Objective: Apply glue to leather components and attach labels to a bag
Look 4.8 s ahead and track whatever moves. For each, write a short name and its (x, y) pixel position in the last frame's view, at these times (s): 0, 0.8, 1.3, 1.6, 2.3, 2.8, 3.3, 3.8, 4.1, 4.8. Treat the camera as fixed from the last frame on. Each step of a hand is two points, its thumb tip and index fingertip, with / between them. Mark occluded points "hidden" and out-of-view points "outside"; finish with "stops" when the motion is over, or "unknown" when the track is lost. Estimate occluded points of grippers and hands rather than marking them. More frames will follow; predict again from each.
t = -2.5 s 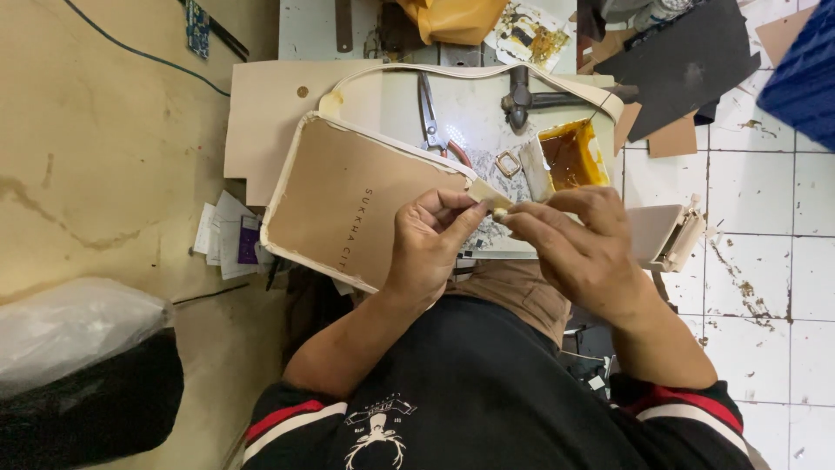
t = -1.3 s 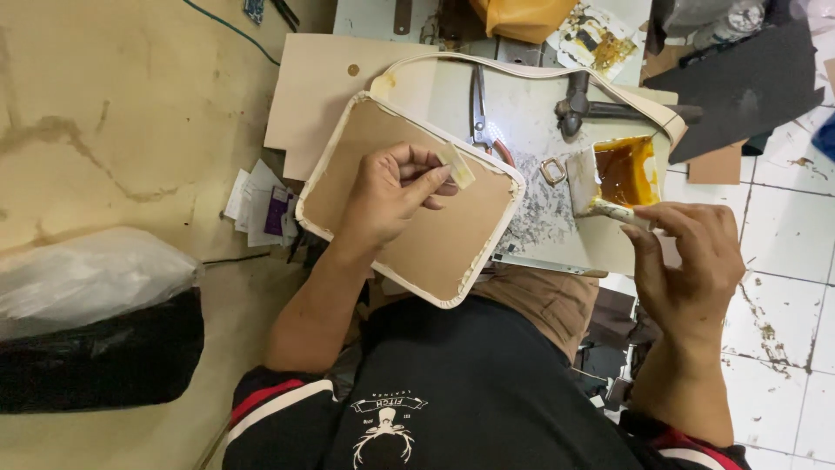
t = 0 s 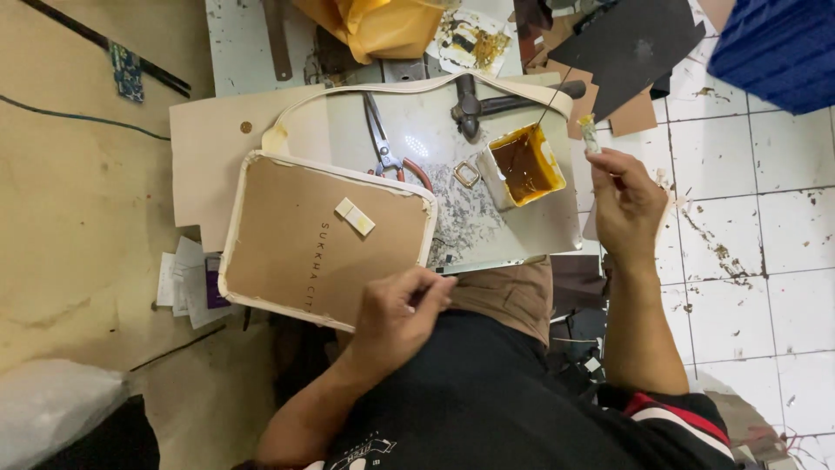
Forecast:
yellow-tipped glue applicator: (590, 136) (533, 122) (530, 160) (402, 232) (432, 218) (455, 180) (455, 167) (463, 171) (460, 183) (462, 183)
white glue-stained paper sheet: (471, 44) (471, 44) (471, 44) (471, 44) (471, 44) (471, 44) (463, 27) (610, 39) (513, 147) (508, 153)
left hand: (453, 285)/(451, 294) (502, 273)/(503, 266) (505, 269)/(502, 270) (398, 271)/(386, 245) (431, 247)/(424, 235) (466, 203)/(465, 202) (469, 185)/(472, 182) (476, 190)/(479, 189) (476, 201)/(476, 196) (474, 205)/(475, 201)
right hand: (597, 166)/(591, 158) (547, 144)/(538, 138) (535, 187)/(538, 185) (421, 255)/(436, 238) (432, 253)/(448, 234) (543, 49)/(545, 48) (490, 18)/(516, 23) (646, 95)/(636, 80) (533, 191)/(516, 180) (528, 209)/(512, 190)

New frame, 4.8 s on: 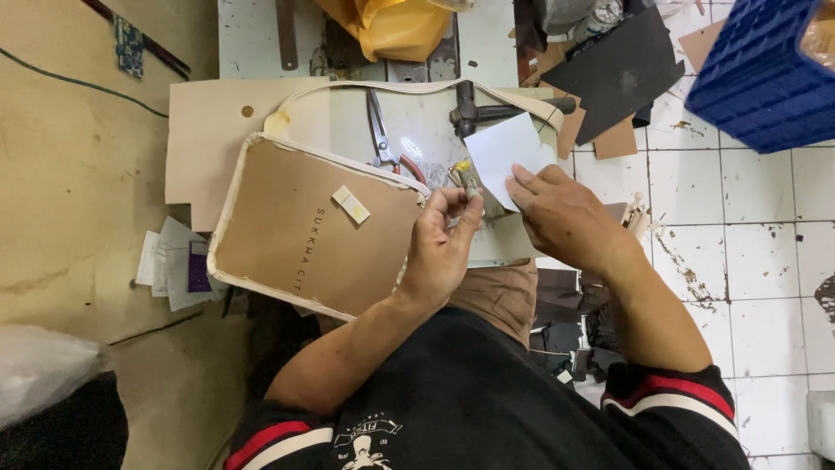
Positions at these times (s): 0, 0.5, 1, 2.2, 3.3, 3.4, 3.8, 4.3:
yellow-tipped glue applicator: (467, 179) (467, 170) (527, 172) (521, 160) (519, 211) (522, 213) (553, 168) outside
square container of yellow glue: hidden hidden hidden (490, 212) (491, 238) (493, 239) (516, 211) outside
white glue-stained paper sheet: (510, 157) (501, 182) (512, 161) (513, 180) (510, 230) (513, 232) (545, 190) outside
left hand: (477, 200)/(478, 198) (478, 191)/(477, 194) (541, 196)/(538, 194) (484, 235)/(485, 172) (469, 273)/(471, 254) (467, 270)/(470, 267) (495, 223)/(493, 239) (578, 6)/(580, 23)
right hand: (525, 211)/(511, 192) (488, 172)/(491, 127) (533, 189)/(534, 188) (487, 225)/(527, 165) (497, 266)/(531, 220) (497, 270)/(532, 225) (528, 230)/(567, 178) outside

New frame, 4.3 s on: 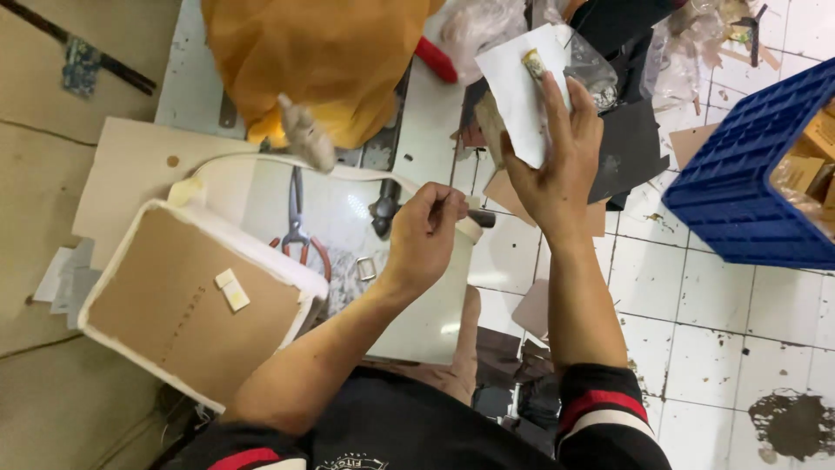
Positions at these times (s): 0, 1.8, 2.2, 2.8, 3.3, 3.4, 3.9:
square container of yellow glue: (494, 124) outside hidden hidden hidden hidden hidden
white glue-stained paper sheet: (524, 89) outside hidden hidden hidden hidden hidden
clear crumpled plastic bag: (480, 31) (480, 31) (480, 31) (480, 31) (483, 82) (480, 97) (473, 128)
left hand: (455, 197)/(460, 208) (467, 70)/(473, 85) (466, 87)/(471, 99) (464, 135)/(466, 146) (481, 134)/(470, 127) (476, 126)/(463, 110) (442, 151)/(411, 129)
right hand: (507, 136)/(546, 77) outside outside (461, 36)/(460, 25) (457, 10)/(470, 22) (459, 11)/(475, 23) (427, 14)/(444, 38)

